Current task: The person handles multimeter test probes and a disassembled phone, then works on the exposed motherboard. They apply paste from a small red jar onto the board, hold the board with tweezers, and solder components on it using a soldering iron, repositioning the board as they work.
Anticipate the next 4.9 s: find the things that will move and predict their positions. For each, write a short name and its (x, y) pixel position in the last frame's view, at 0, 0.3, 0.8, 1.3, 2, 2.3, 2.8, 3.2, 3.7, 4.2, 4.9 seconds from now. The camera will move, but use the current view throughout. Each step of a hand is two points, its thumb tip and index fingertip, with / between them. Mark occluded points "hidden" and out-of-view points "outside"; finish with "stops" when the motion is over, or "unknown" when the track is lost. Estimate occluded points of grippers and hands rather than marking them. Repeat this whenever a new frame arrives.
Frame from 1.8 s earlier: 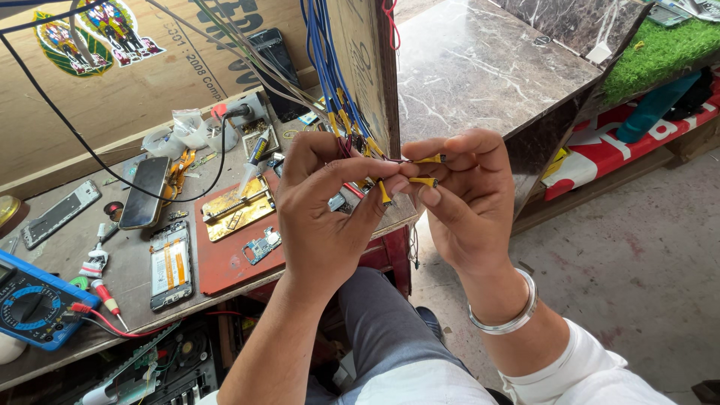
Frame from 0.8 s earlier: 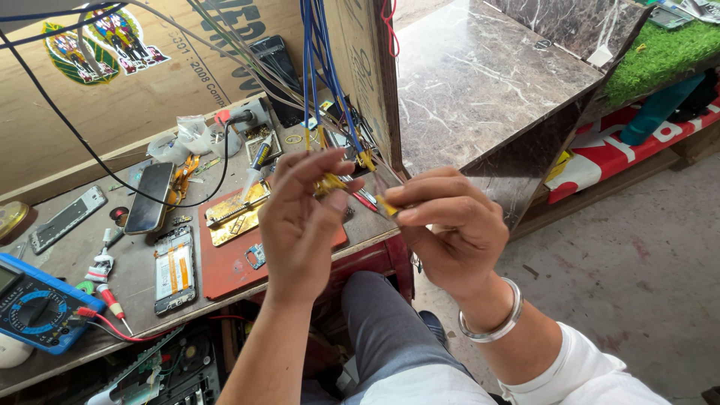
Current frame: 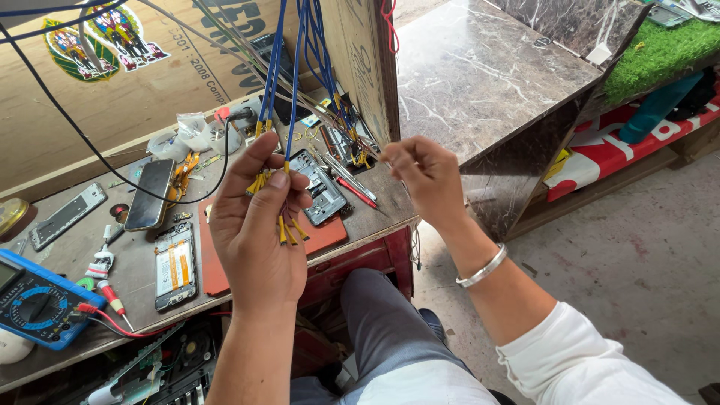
bundle of blue power cables with yellow connectors: (273, 126) (264, 126) (262, 127) (266, 128) (274, 128) (279, 130) (286, 130) (308, 130) (316, 128) (327, 125) (323, 125)
pale power lead with yellow connector tips: (379, 156) (370, 153) (359, 159) (364, 154) (398, 166) (396, 178) (397, 189) (394, 201) (379, 193) (375, 185) (369, 184)
left hand: (279, 176)/(269, 139) (263, 175)/(255, 140) (261, 175)/(255, 142) (265, 177)/(259, 144) (273, 177)/(267, 145) (278, 176)/(274, 146) (286, 177)/(283, 147) (323, 178)/(324, 154) (344, 184)/(341, 166) (361, 196)/(361, 176) (354, 189)/(353, 173)
right hand: (391, 151)/(384, 154) (380, 153)/(375, 140) (364, 181)/(366, 158) (368, 158)/(371, 149) (413, 144)/(419, 148) (408, 167)/(399, 157) (399, 197)/(396, 180) (413, 187)/(392, 186) (391, 194)/(394, 184) (383, 192)/(394, 179) (389, 204)/(388, 183)

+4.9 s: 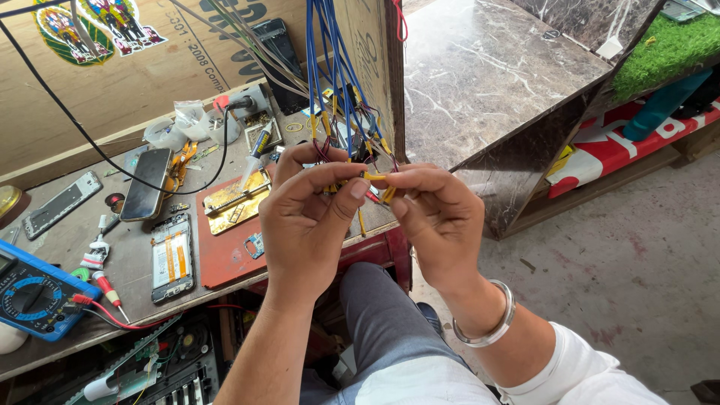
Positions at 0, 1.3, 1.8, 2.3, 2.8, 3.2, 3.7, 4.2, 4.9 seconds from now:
pale power lead with yellow connector tips: (377, 179) (374, 177) (371, 177) (364, 178) (346, 178) (345, 196) (335, 201) (345, 191) (345, 177)
small blue phone motherboard: (255, 244) (255, 244) (255, 244) (254, 245) (253, 246) (249, 246) (254, 259) (383, 333) (296, 223)
left hand: (361, 184)/(360, 167) (359, 181)/(357, 166) (353, 182)/(350, 167) (302, 204)/(295, 184) (253, 264)/(236, 238) (256, 256)/(242, 233) (280, 263)/(255, 241) (393, 350)/(380, 316) (304, 246)/(288, 191)
right hand: (396, 200)/(397, 178) (388, 184)/(386, 181) (388, 186)/(386, 181) (380, 181)/(382, 175) (359, 193)/(362, 180) (353, 202)/(356, 201) (346, 206)/(354, 208) (347, 198)/(365, 192) (353, 186)/(357, 171)

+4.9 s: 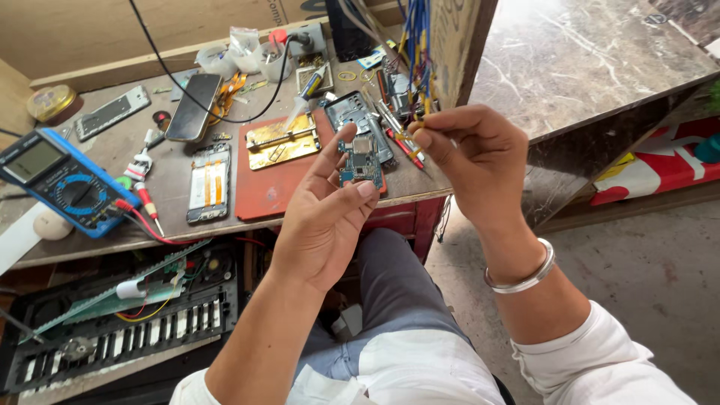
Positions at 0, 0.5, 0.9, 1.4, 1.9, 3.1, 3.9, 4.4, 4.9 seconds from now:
pale power lead with yellow connector tips: (416, 125) (426, 131) (424, 138) (423, 150) (420, 147) (405, 142) (397, 108) (428, 96) (436, 110)
small blue phone motherboard: (362, 161) (410, 132) (408, 128) (410, 127) (410, 128) (389, 125) (372, 109) (399, 104) (405, 109)
left hand: (363, 188)/(352, 130) (417, 184)/(384, 87) (378, 177)/(382, 81) (405, 187)/(378, 76) (411, 184)/(381, 85) (385, 137)/(366, 112) (382, 117)/(358, 103) (395, 129)/(388, 111) (387, 131)/(388, 122)
right hand: (423, 136)/(431, 121) (432, 145)/(442, 125) (433, 154)/(441, 138) (432, 161)/(437, 148) (429, 161)/(434, 148) (420, 156)/(413, 137) (404, 139)/(401, 118) (423, 131)/(436, 116) (432, 138)/(438, 124)

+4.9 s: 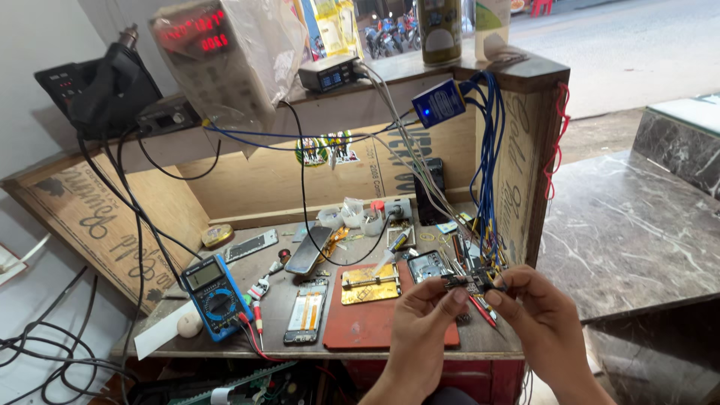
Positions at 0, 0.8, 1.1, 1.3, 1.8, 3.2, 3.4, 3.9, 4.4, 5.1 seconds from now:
pale power lead with yellow connector tips: (497, 281) (499, 274) (501, 275) (502, 275) (481, 276) (476, 282) (470, 292) (476, 293) (483, 293) (483, 302)
small blue phone motherboard: (471, 282) (475, 279) (478, 284) (478, 285) (471, 287) (471, 290) (467, 300) (466, 313) (477, 315) (474, 314)
left hand: (460, 293)/(461, 287) (462, 289)/(459, 291) (466, 293)/(465, 295) (465, 296)/(463, 297) (462, 298)/(459, 298) (461, 301)/(457, 299) (461, 304)/(459, 293) (452, 317)/(457, 302) (450, 314)/(464, 304) (450, 313)/(456, 293)
right hand: (495, 301)/(499, 292) (488, 300)/(501, 282) (486, 300)/(494, 297) (485, 303)/(496, 299) (488, 304)/(490, 286) (488, 304)/(486, 290) (484, 313)/(484, 298) (485, 318)/(484, 299) (483, 318)/(486, 297) (495, 326)/(481, 313)

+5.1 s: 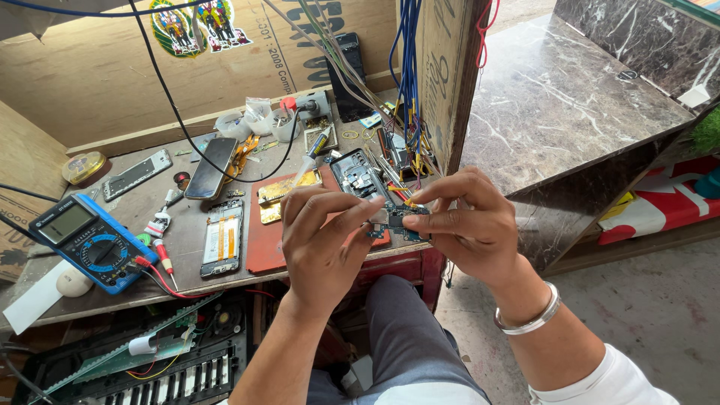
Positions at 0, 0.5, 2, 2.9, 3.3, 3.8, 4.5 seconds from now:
pale power lead with yellow connector tips: (411, 204) (408, 202) (411, 204) (406, 189) (407, 189) (411, 197) (407, 173)
left hand: (374, 222)/(377, 199) (372, 222)/(383, 215) (380, 219)/(382, 211) (378, 219)/(385, 217) (378, 220)/(386, 218) (379, 219)/(385, 217) (378, 216)/(381, 213)
right hand: (425, 228)/(409, 219) (421, 228)/(401, 213) (420, 228)/(402, 211) (427, 231)/(402, 192) (426, 233)/(404, 193) (415, 230)/(429, 177) (421, 190)/(415, 179)

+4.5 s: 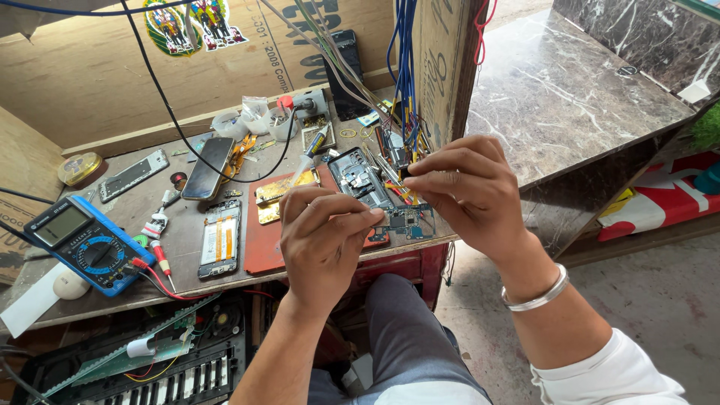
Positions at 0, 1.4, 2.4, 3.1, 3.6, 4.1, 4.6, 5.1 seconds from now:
pale power lead with yellow connector tips: (405, 172) (424, 175) stops
small blue phone motherboard: (405, 222) (319, 290) (280, 211) stops
left hand: (375, 218)/(378, 215) (317, 271)/(312, 267) (264, 226)/(259, 205) (276, 231)/(262, 201) (272, 231)/(261, 202) stops
right hand: (419, 190)/(412, 180) (331, 337)/(343, 244) (276, 236)/(286, 193) (288, 234)/(287, 203) (294, 225)/(287, 211) (291, 224)/(294, 221) (296, 220)/(298, 219) (295, 225)/(292, 217)

